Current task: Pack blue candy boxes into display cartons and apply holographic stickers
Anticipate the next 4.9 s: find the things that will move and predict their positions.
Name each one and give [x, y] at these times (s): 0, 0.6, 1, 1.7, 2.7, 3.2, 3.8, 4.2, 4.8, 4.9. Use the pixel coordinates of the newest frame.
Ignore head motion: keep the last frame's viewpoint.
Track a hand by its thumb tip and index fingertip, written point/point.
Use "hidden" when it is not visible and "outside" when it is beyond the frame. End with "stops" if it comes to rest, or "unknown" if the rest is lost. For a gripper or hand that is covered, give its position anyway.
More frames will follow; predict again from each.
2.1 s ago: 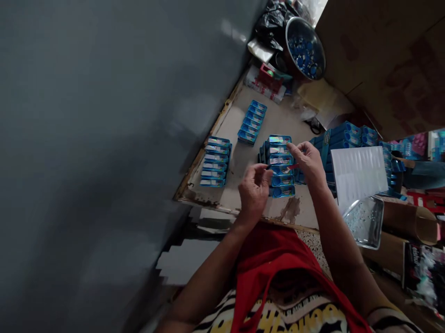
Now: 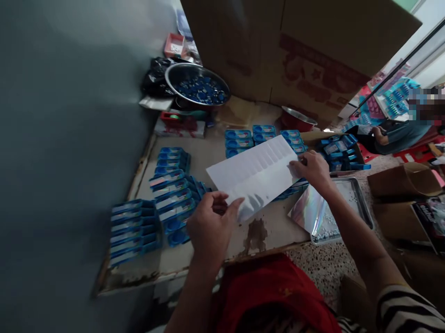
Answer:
holographic sticker sheet with white backing: [256, 175] [260, 170] [253, 159] [279, 157] [271, 154] [262, 145] [260, 145] [265, 144] [275, 141] [275, 142]
left hand: [241, 198]/[225, 197] [237, 190]/[225, 186] [226, 183]/[214, 179] [255, 168]/[236, 175] [239, 160]/[231, 162] [239, 160]/[226, 148] [229, 160]/[214, 146] [235, 159]/[221, 146] [251, 159]/[241, 144] [251, 159]/[241, 144]
right hand: [294, 160]/[298, 160] [297, 158]/[296, 164] [301, 156]/[297, 157] [311, 151]/[302, 149] [299, 164]/[308, 148] [302, 159]/[304, 148] [301, 151]/[312, 130] [301, 148]/[311, 121] [304, 153]/[303, 138] [305, 152]/[304, 137]

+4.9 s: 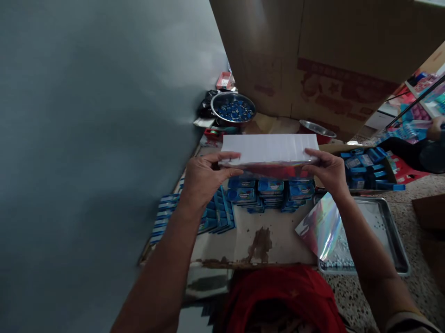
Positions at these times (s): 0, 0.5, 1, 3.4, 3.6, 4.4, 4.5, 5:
holographic sticker sheet with white backing: [270, 154] [265, 160] [248, 193] [270, 184] [263, 188] [259, 197] [257, 196] [264, 197]
left hand: [244, 169]/[238, 155] [191, 115]/[197, 119] [261, 87]/[251, 91] [248, 143]/[240, 146] unknown
right hand: [300, 166]/[303, 150] [342, 129]/[340, 134] [337, 106]/[331, 114] [282, 144]/[286, 146] [279, 156]/[281, 148] [285, 151]/[290, 163] [282, 151]/[287, 161] [291, 150]/[296, 159]

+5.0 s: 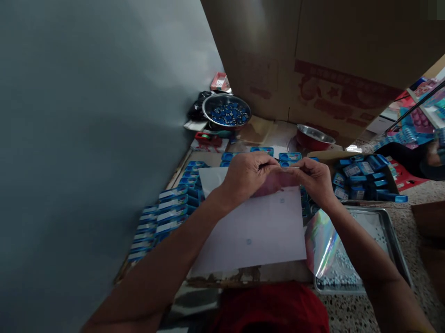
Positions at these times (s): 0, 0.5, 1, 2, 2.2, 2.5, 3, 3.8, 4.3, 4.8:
holographic sticker sheet with white backing: [253, 220] [257, 212] [266, 205] [272, 204] [278, 201] [279, 201] [267, 190] stops
holographic sticker strip: hidden hidden hidden hidden hidden hidden hidden [62, 295] [107, 260] [112, 258]
holographic sticker strip: hidden hidden hidden hidden hidden hidden outside [100, 308] [143, 271] [139, 268]
left hand: [282, 165]/[279, 171] [285, 161]/[281, 163] [275, 164]/[273, 155] [222, 170]/[223, 174] [223, 169]/[222, 175] [222, 167]/[222, 171] unknown
right hand: [285, 168]/[291, 176] [289, 162]/[292, 164] [294, 156]/[294, 158] [225, 168]/[221, 164] [229, 173]/[222, 165] [228, 177]/[223, 173] [82, 331]/outside [134, 260]/[153, 259] [164, 234]/[176, 236] [164, 232]/[183, 229]

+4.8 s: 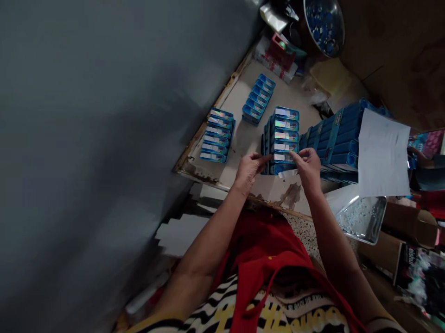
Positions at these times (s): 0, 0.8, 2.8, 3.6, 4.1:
holographic sticker sheet with white backing: [384, 154] [384, 154] [384, 154] [381, 167] [368, 172]
row of blue candy boxes: [286, 142] [286, 142] [211, 132] [215, 130] [215, 130]
holographic sticker strip: [290, 173] [278, 171] hidden [209, 154] [209, 154]
left hand: [272, 153]/[260, 159] [275, 169]/[266, 176] [213, 120]/[196, 109] [364, 142]/[365, 149] [358, 132]/[359, 122]
right hand: [289, 151]/[300, 155] [287, 166]/[298, 163] [211, 149]/[208, 136] [406, 138]/[407, 125] [378, 144]/[383, 128]

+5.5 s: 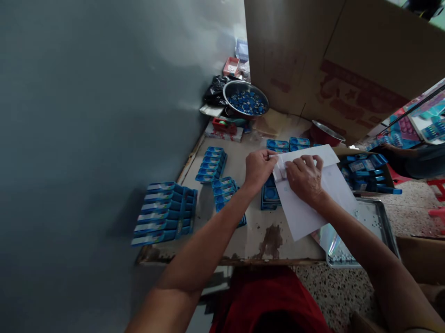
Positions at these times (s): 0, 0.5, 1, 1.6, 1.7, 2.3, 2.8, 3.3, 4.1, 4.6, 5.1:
holographic sticker sheet with white backing: [313, 190] [309, 190] [307, 185] [307, 183] [306, 182] [305, 175] stops
holographic sticker strip: hidden hidden hidden hidden hidden [235, 199] [210, 225] [212, 216] [216, 183] [217, 182] hidden
holographic sticker strip: hidden hidden hidden hidden hidden [253, 221] [222, 244] hidden hidden hidden hidden
left hand: [278, 156]/[280, 155] [281, 151]/[283, 149] [280, 148]/[283, 147] [278, 148]/[280, 147] [276, 148]/[279, 145] [198, 175]/[241, 186] [198, 221]/[211, 220] [205, 218]/[206, 220] [205, 186]/[205, 188] [208, 186]/[207, 187] [212, 188]/[205, 189]
right hand: [290, 166]/[287, 168] [294, 160]/[292, 162] [293, 160]/[292, 161] [290, 161]/[289, 164] [290, 162]/[289, 164] [235, 199]/[249, 204] [204, 224]/[224, 225] [217, 211]/[227, 213] [221, 180]/[226, 180] [221, 179]/[227, 180] unknown

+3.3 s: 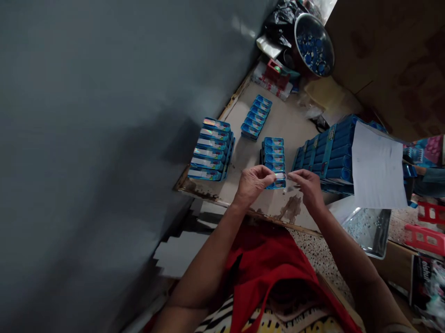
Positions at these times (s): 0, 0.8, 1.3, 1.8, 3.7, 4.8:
holographic sticker sheet with white backing: [378, 167] [378, 167] [378, 167] [378, 167] [378, 167] [365, 176]
holographic sticker strip: [280, 176] [268, 141] [267, 140] hidden [273, 142] [273, 142]
left hand: [276, 175]/[272, 177] [259, 141]/[258, 143] [259, 141]/[258, 142] [261, 144]/[254, 143] [266, 143]/[253, 147] [373, 134]/[371, 132]
right hand: [288, 173]/[291, 177] [274, 140]/[276, 142] [273, 139]/[277, 142] unknown

